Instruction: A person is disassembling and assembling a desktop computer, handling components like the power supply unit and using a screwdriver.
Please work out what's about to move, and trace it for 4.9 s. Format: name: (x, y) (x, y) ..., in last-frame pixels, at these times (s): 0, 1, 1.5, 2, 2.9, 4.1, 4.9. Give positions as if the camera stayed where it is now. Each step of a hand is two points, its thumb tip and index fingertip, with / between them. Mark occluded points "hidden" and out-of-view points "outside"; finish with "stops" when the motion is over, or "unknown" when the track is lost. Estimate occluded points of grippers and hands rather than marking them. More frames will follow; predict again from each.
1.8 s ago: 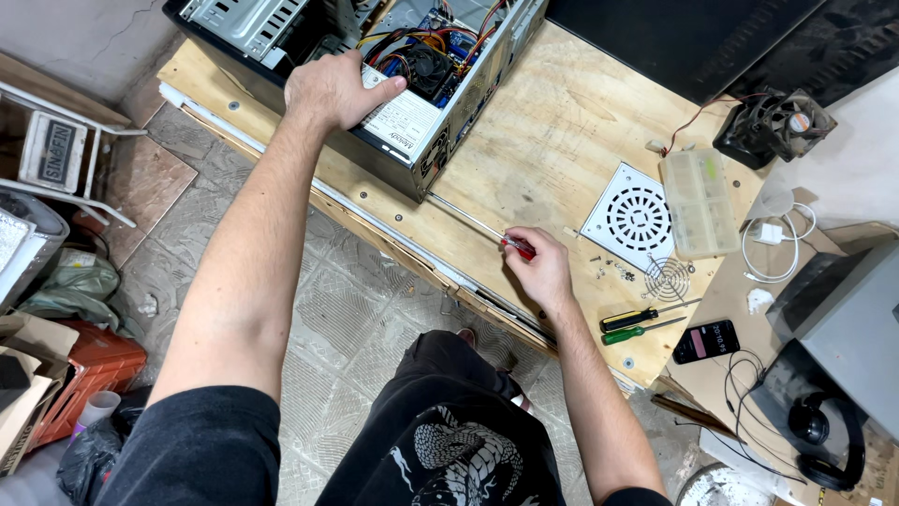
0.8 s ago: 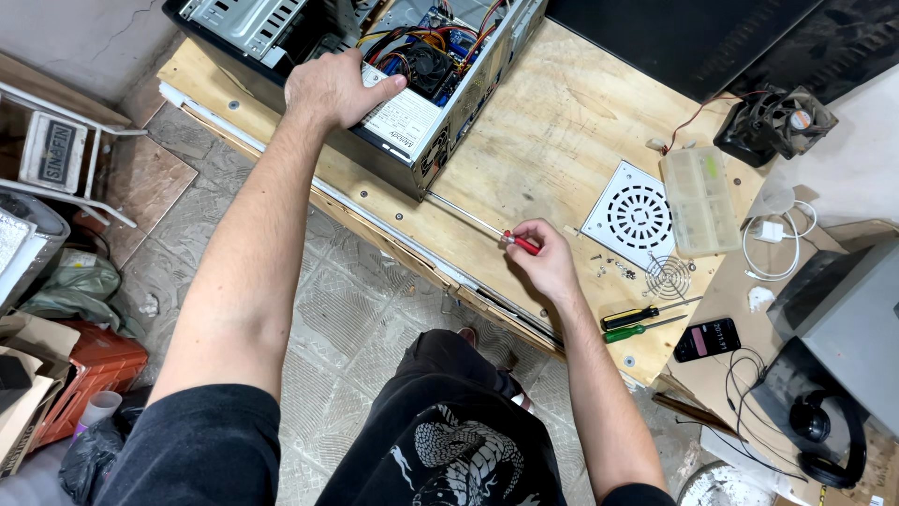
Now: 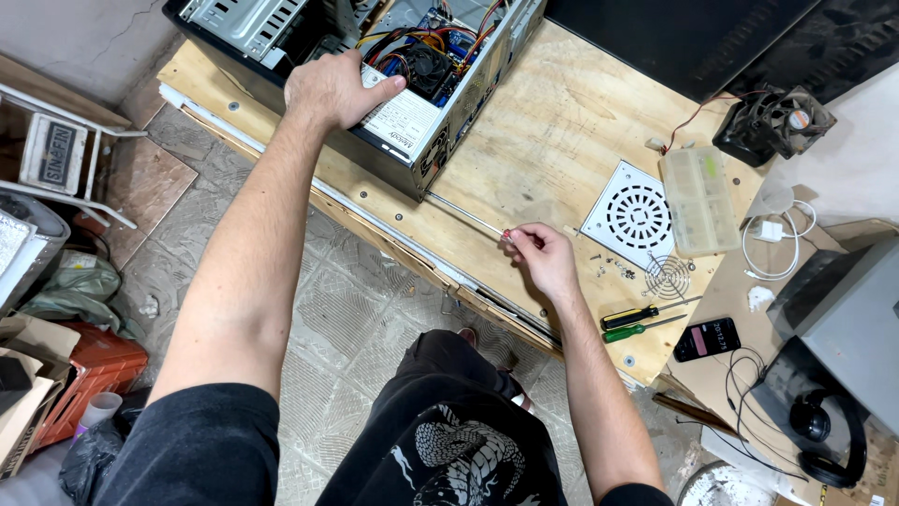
right hand: (513, 233)/(508, 233) (503, 245)/(512, 236) (503, 237)/(504, 237) (495, 245)/(505, 231) (499, 240)/(504, 236) (489, 243)/(497, 227) (486, 246)/(487, 231)

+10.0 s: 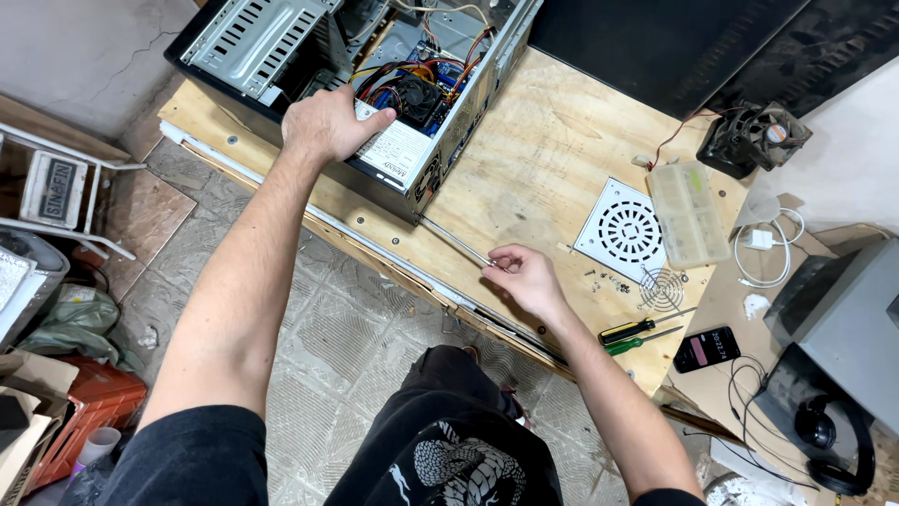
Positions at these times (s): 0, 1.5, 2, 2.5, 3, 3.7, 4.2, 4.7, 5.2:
red-handled long screwdriver: (469, 249) (466, 251) (460, 249) (463, 246) (488, 245) (543, 260) stops
small metal screw: hidden hidden hidden hidden hidden hidden (591, 280) (554, 246) (455, 164)
right hand: (483, 272)/(488, 259) (478, 277)/(481, 259) (483, 259)/(464, 264) (482, 265)/(486, 255) (505, 261)/(504, 264) (611, 257)/(610, 255) (589, 289)/(592, 295) (558, 252)/(559, 248) (462, 172)/(456, 159)

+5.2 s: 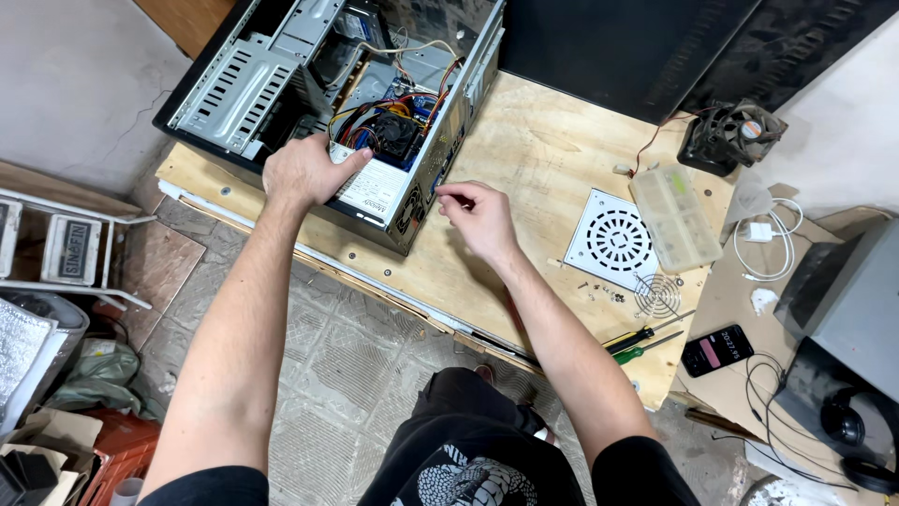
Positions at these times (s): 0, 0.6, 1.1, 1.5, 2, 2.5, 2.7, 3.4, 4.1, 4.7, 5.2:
red-handled long screwdriver: (508, 299) (508, 299) (508, 299) (508, 299) (508, 299) (508, 299) (508, 299) (506, 270) (506, 224) (500, 214) (497, 214)
small metal screw: (437, 193) (416, 185) (416, 185) (416, 182) (416, 183) (421, 183) stops
right hand: (444, 200)/(436, 189) (418, 186)/(416, 178) (417, 186)/(417, 180) (420, 185)/(417, 182) (422, 184)/(418, 179) (470, 218)/(467, 212) (491, 242)/(490, 237) (510, 299)/(521, 284) (538, 236)/(534, 219) (532, 228)/(528, 212) (530, 229)/(527, 213)

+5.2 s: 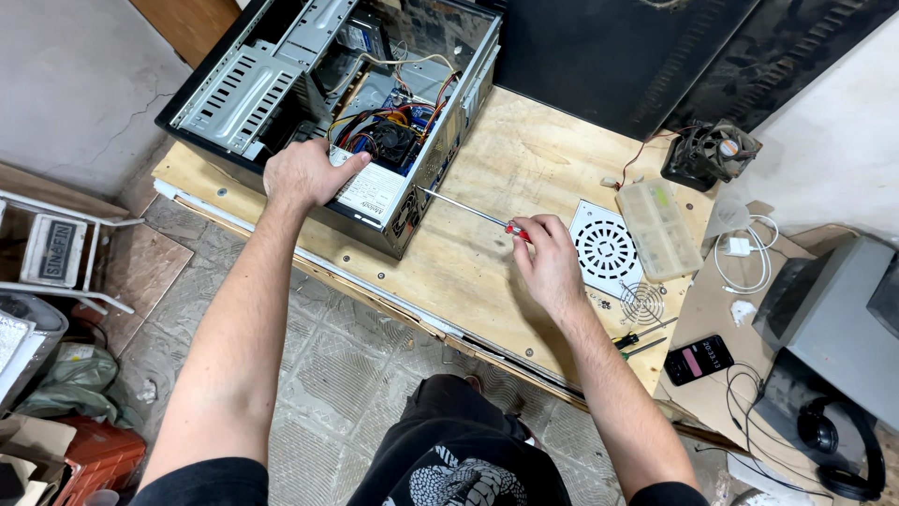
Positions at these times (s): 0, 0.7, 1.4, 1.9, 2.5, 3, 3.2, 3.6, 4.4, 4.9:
right hand: (518, 237)/(516, 222) (516, 238)/(517, 207) (508, 222)/(509, 211) (515, 222)/(518, 214) (515, 233)/(525, 208) (532, 207)/(528, 210) (527, 215)/(531, 207) (521, 215)/(524, 214) (531, 213)/(521, 224) (532, 208)/(525, 221)

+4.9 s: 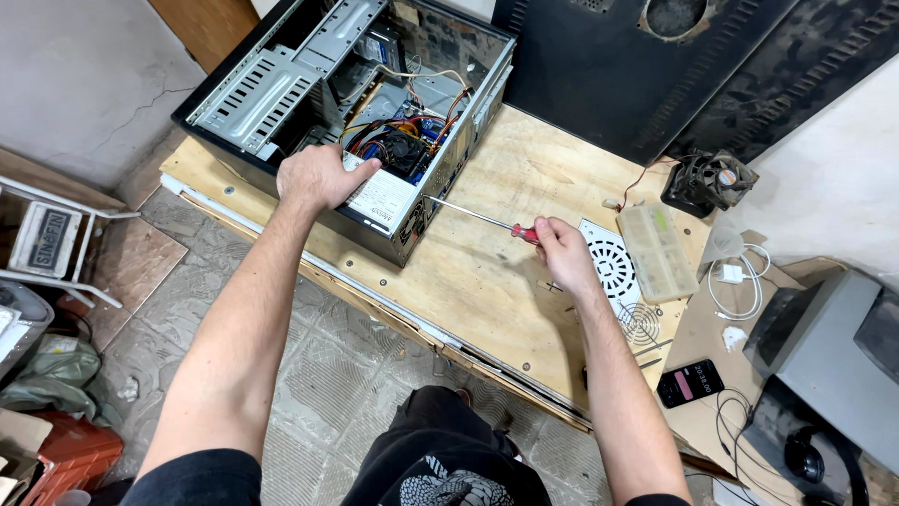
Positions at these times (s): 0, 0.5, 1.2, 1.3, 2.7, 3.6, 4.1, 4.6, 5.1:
red-handled long screwdriver: (496, 222) (486, 230) (491, 224) (493, 223) (489, 229) (488, 233) (488, 230) (485, 238) (483, 239)
right hand: (537, 224)/(529, 236) (510, 242)/(516, 237) (514, 236)/(517, 226) (515, 235)/(516, 234) (508, 241)/(507, 231) (502, 249)/(500, 240) (502, 248)/(501, 237) (500, 258)/(502, 240) (503, 236)/(494, 254)

